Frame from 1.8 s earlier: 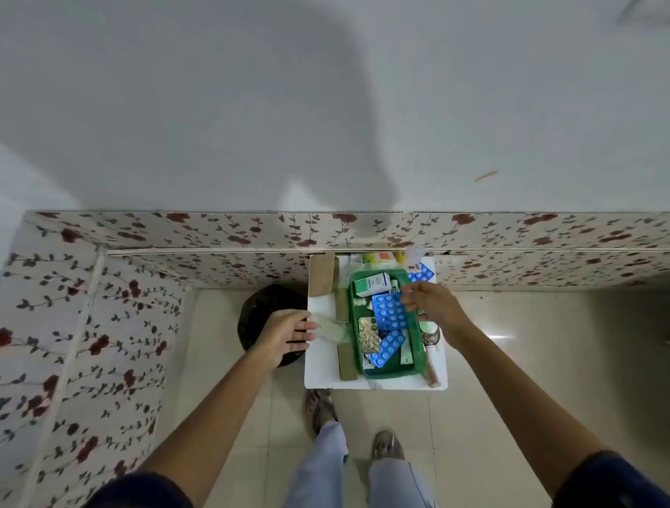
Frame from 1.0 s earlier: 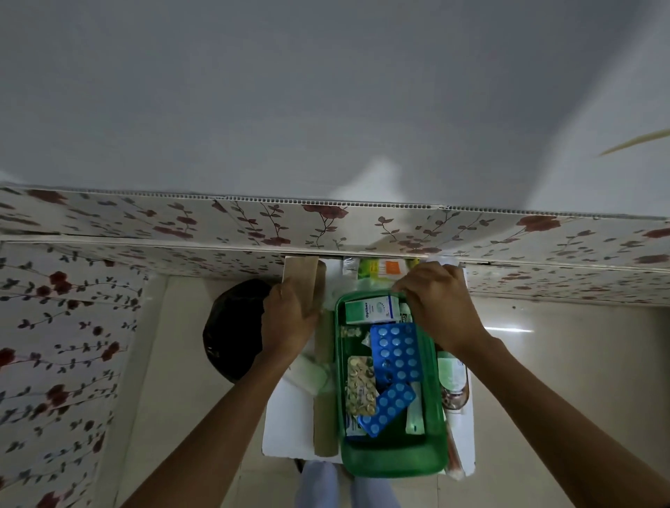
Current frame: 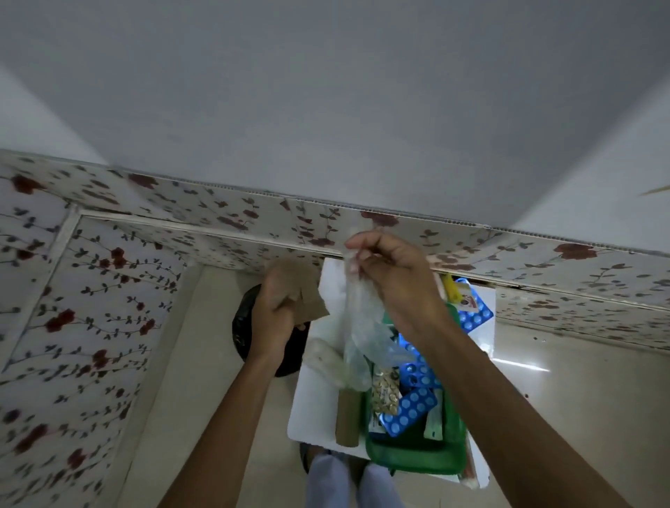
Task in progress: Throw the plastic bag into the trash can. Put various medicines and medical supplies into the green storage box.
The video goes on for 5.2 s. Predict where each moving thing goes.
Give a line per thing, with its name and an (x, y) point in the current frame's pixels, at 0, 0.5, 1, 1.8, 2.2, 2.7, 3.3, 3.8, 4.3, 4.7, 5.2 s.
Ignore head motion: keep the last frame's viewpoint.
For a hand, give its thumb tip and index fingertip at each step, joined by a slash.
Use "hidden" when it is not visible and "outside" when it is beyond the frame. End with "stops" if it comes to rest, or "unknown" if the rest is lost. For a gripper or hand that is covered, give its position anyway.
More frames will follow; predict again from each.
brown cardboard piece: (298, 290) (271, 317) (253, 335) (277, 329) (277, 329) hidden hidden hidden hidden hidden hidden
clear plastic bag: (366, 325) (209, 373) (239, 351) hidden hidden hidden hidden hidden hidden hidden hidden
white gauze roll: (327, 361) (327, 361) (327, 361) (327, 361) (327, 361) (325, 361) (320, 353) (314, 362) (331, 389) (433, 405) (438, 422)
brown medicine bottle with green label: (473, 392) (473, 392) (473, 392) (473, 392) (473, 392) (473, 392) (481, 383) (439, 407) (388, 404) (417, 420) (417, 420)
small amber Dettol bottle: (469, 469) (469, 469) (469, 469) (469, 469) (469, 469) (469, 469) (469, 469) (469, 469) (469, 469) (469, 469) (463, 446)
left hand: (292, 302)/(284, 260) (211, 362)/(211, 349) (208, 361)/(206, 349) (237, 358)/(243, 349) (313, 383)/(309, 361) (323, 369)/(303, 361) (328, 354)/(320, 346) (313, 362)/(312, 351) (329, 387)/(330, 380) (430, 403)/(419, 376) (343, 418)/(329, 396)
right hand: (360, 256)/(343, 246) (222, 346)/(207, 324) (255, 340)/(252, 341) (255, 338)/(250, 335) (419, 377)/(409, 370) (488, 387)/(491, 379) (464, 374)/(483, 368) (429, 388)/(430, 368) (401, 397)/(398, 377) (510, 411)/(499, 398) (449, 460)/(464, 432)

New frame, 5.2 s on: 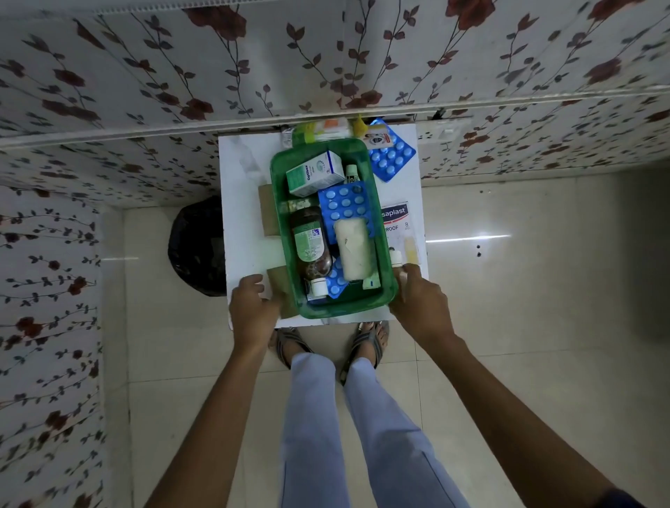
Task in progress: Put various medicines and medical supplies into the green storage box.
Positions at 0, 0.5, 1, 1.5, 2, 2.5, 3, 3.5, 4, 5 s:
small amber Dettol bottle: (399, 281) (359, 235) (339, 265) (348, 275) (343, 278) (339, 275) (339, 275) (339, 275) (339, 275) hidden
tan bandage roll: (282, 290) (271, 285) (255, 252) (268, 255) (273, 252) (292, 241) (349, 202) stops
tan bandage roll: (269, 211) (269, 211) (269, 211) (269, 211) (269, 211) (269, 211) (269, 211) (266, 205) (253, 195) (254, 202)
Hansaplast plaster pack: (399, 233) (399, 233) (399, 233) (399, 233) (399, 233) (399, 233) (399, 233) (399, 231) (392, 166) (320, 268)
left hand: (280, 293)/(264, 279) (277, 286)/(268, 274) (263, 249)/(243, 231) (274, 253)/(255, 231) (278, 251)/(260, 230) (295, 241)/(276, 216) (350, 200)/(331, 180) (269, 222)/(252, 215) (264, 210)/(257, 204) (269, 216)/(262, 207)
right hand: (391, 299)/(402, 272) (360, 245)/(365, 205) (366, 260)/(347, 223) (362, 267)/(340, 239) (363, 261)/(345, 231) (360, 242)/(346, 237) (423, 213)/(409, 208) (387, 236)/(412, 220) (419, 154)/(423, 141) (336, 245)/(325, 227)

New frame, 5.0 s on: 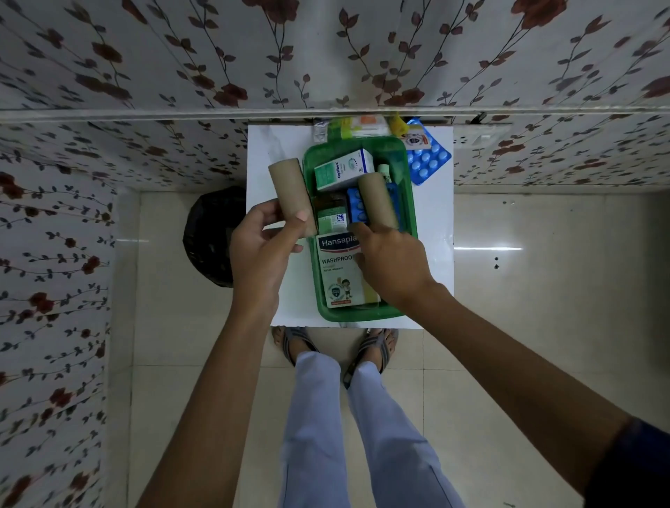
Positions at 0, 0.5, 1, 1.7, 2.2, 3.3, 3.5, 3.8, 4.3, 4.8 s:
tan bandage roll: (292, 196) (344, 212) (328, 200) stops
cotton swab packet with yellow top: (363, 127) (363, 127) (373, 125) (391, 103) (272, 86) (378, 264) (380, 266) (381, 264) (365, 267) (365, 267)
navy and white medicine packet: (415, 139) (415, 139) (415, 139) (406, 112) (411, 120) (367, 202) (367, 202) (367, 202) hidden hidden
blue pill blister pack: (427, 157) (427, 157) (427, 157) (427, 157) hidden (423, 151) (416, 142) (431, 156) (366, 199) (366, 199)
silver foil pill strip: (320, 132) (320, 132) (320, 132) (320, 132) (320, 132) (320, 132) (320, 132) (320, 132) (320, 132) (338, 123)
left hand: (301, 212)/(294, 201) (309, 211)/(305, 199) (362, 137)/(357, 118) (383, 107)/(373, 105) (232, 75)/(257, 107) (354, 247)/(347, 207) (355, 257)/(350, 221) (344, 237)/(351, 214) (307, 158)/(315, 142) (299, 126)/(311, 131)
right hand: (364, 247)/(354, 227) (341, 202)/(350, 192) (438, 163)/(440, 132) (423, 114)/(408, 113) (439, 146)/(438, 131) (433, 182)/(436, 163) (411, 165)/(439, 138) (434, 162)/(451, 147) (411, 144)/(409, 138) (375, 122)/(377, 124)

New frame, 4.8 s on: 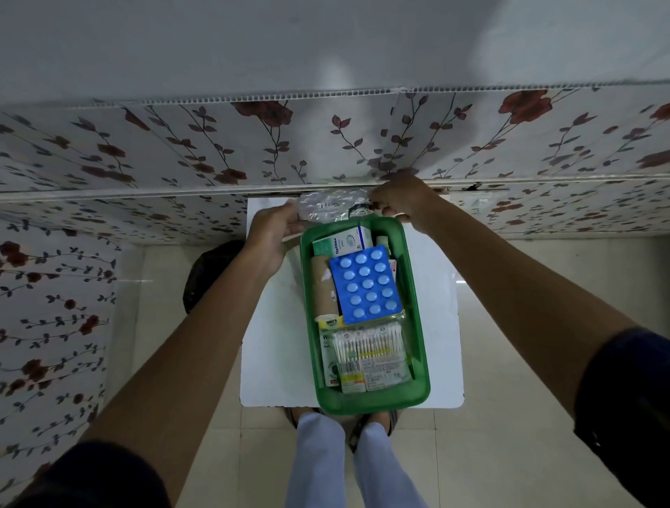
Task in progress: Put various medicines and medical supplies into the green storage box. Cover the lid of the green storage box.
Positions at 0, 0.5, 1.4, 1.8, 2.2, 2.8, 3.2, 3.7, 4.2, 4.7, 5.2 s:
silver foil pill strip: (334, 204) (347, 223) (336, 353) (339, 355) (294, 358) (294, 358) hidden hidden hidden hidden hidden
green plastic storage box: (364, 313) (364, 313) (364, 313) (360, 312) (311, 310) (343, 300) (330, 333) (355, 309) (364, 306) (367, 299) (367, 299)
green lid with yellow label: hidden hidden hidden hidden (388, 300) (426, 281) (376, 293) (361, 302) (366, 301) (367, 297) (368, 295)
left hand: (296, 202)/(308, 206) (302, 251)/(299, 235) (313, 317)/(318, 302) (315, 339)/(324, 305) (263, 350)/(273, 317) (294, 334)/(303, 301) (315, 313)/(320, 288) (321, 295)/(330, 281) (328, 288)/(329, 270) (331, 284)/(334, 270) (334, 220)/(330, 225)
right hand: (371, 195)/(373, 197) (388, 197)/(376, 199) (348, 331)/(334, 300) (344, 321)/(346, 289) (392, 300)/(411, 285) (447, 290)/(451, 267) (342, 337)/(368, 300) (378, 293)/(414, 258) (388, 300)/(427, 269) (387, 290)/(412, 279) (394, 209)/(403, 222)

